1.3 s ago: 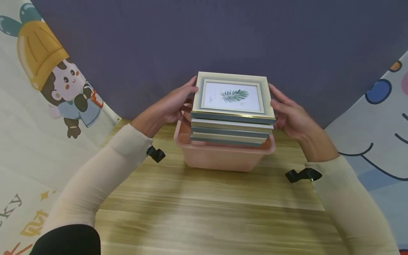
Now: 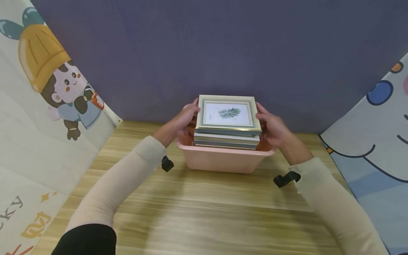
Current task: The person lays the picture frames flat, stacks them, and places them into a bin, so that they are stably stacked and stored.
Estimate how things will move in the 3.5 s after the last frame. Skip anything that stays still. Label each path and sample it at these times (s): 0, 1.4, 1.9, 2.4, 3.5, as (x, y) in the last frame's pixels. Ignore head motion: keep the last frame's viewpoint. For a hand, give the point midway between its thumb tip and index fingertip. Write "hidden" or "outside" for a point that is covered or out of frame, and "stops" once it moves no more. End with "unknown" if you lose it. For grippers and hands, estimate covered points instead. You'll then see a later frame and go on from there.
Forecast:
stack of picture frames: (228, 120) (226, 128) (223, 132) stops
left hand: (200, 101) (206, 118) (206, 118) (207, 117) (216, 103)
right hand: (259, 107) (251, 115) (247, 117) (249, 116) (253, 115)

